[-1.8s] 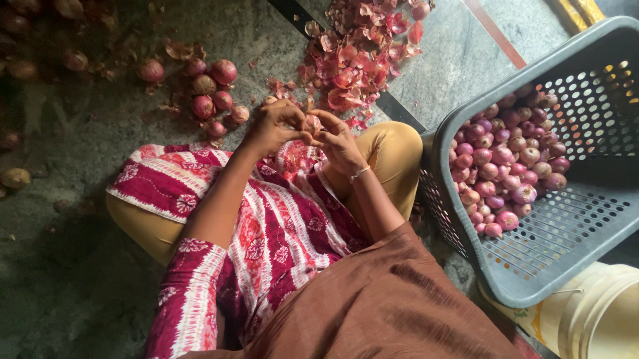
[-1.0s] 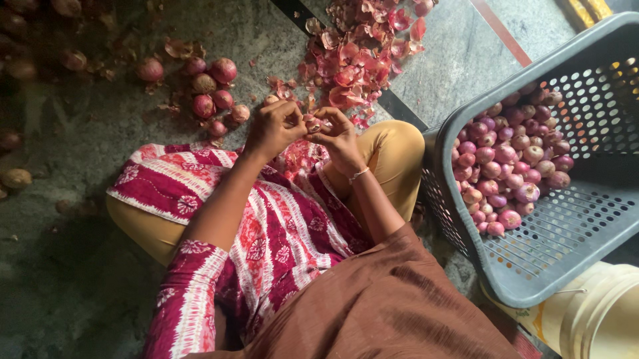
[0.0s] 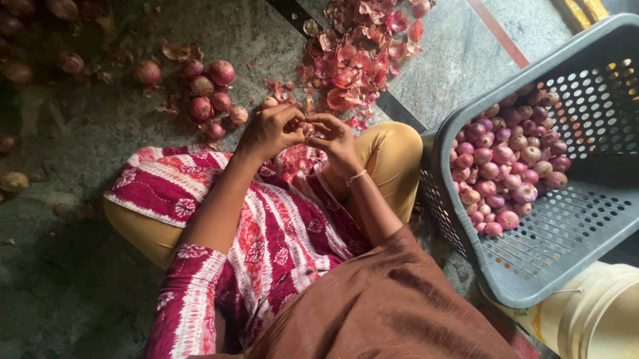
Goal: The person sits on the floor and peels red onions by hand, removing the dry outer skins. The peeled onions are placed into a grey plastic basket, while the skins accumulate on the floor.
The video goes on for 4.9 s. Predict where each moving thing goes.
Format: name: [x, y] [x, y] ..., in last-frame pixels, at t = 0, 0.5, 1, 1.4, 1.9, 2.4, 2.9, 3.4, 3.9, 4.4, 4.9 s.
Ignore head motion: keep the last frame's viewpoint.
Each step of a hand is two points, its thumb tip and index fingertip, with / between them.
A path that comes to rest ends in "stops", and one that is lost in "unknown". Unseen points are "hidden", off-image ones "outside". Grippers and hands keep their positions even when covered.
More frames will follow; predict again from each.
left hand: [304, 131]/[298, 122] [301, 129]/[293, 126] [309, 127]/[305, 113] [301, 121]/[302, 116] [310, 125]/[302, 122] [304, 124]/[295, 123] [296, 113]/[291, 110] [309, 133]/[304, 121] [306, 130]/[303, 117] [307, 126]/[295, 125] [301, 125]/[299, 114]
right hand: [308, 139]/[310, 119] [305, 141]/[307, 122] [314, 133]/[318, 114] [312, 136]/[316, 116] [313, 130]/[323, 112] [312, 134]/[320, 117] [322, 129]/[320, 111] [318, 134]/[318, 113] [314, 135]/[311, 111] [312, 138]/[309, 115] [309, 133]/[310, 110]

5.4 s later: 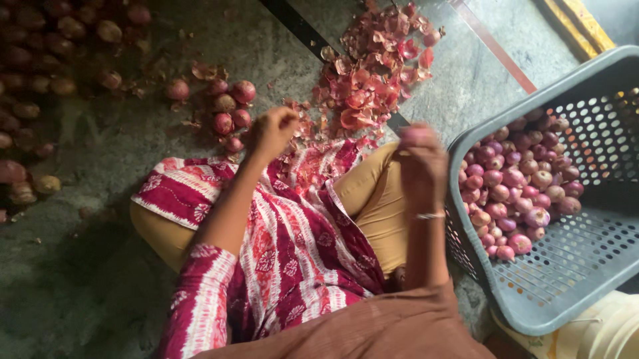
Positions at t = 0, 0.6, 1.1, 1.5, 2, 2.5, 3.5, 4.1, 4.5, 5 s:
large red onion: [244, 92] [246, 96] [284, 92] [322, 131] [325, 142] [335, 144] [339, 153] [331, 151] [500, 134] hidden
left hand: [296, 123]/[294, 117] [252, 109]/[246, 82] [296, 110]/[283, 83] [320, 144]/[320, 119] [316, 155]/[315, 141] [319, 151]/[317, 139] [326, 157]/[328, 150] [323, 157]/[321, 150] [277, 113]/[271, 97] [229, 91]/[227, 81]
right hand: [416, 154]/[419, 135] [391, 121]/[400, 127] [508, 139]/[512, 135] [320, 147]/[320, 126] [321, 154]/[314, 128] [331, 152]/[329, 137] [345, 128]/[326, 122] [342, 127]/[325, 123] [493, 160]/[483, 119] [361, 144]/[348, 119]

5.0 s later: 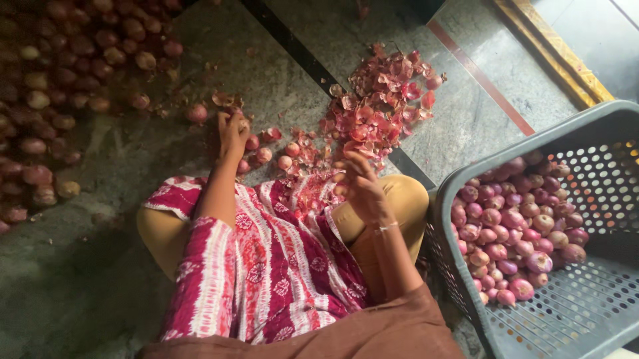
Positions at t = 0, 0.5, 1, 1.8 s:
brownish onion: [241, 125] [313, 152] [327, 158] hidden
dark red onion: [235, 116] [235, 116] [235, 116] [250, 123]
left hand: [247, 122]/[245, 114] [310, 156]/[311, 142] [286, 146]/[286, 131] [257, 137]/[255, 118]
right hand: [361, 178]/[351, 155] [320, 167]/[316, 146] [340, 160]/[330, 156] [350, 157]/[337, 149]

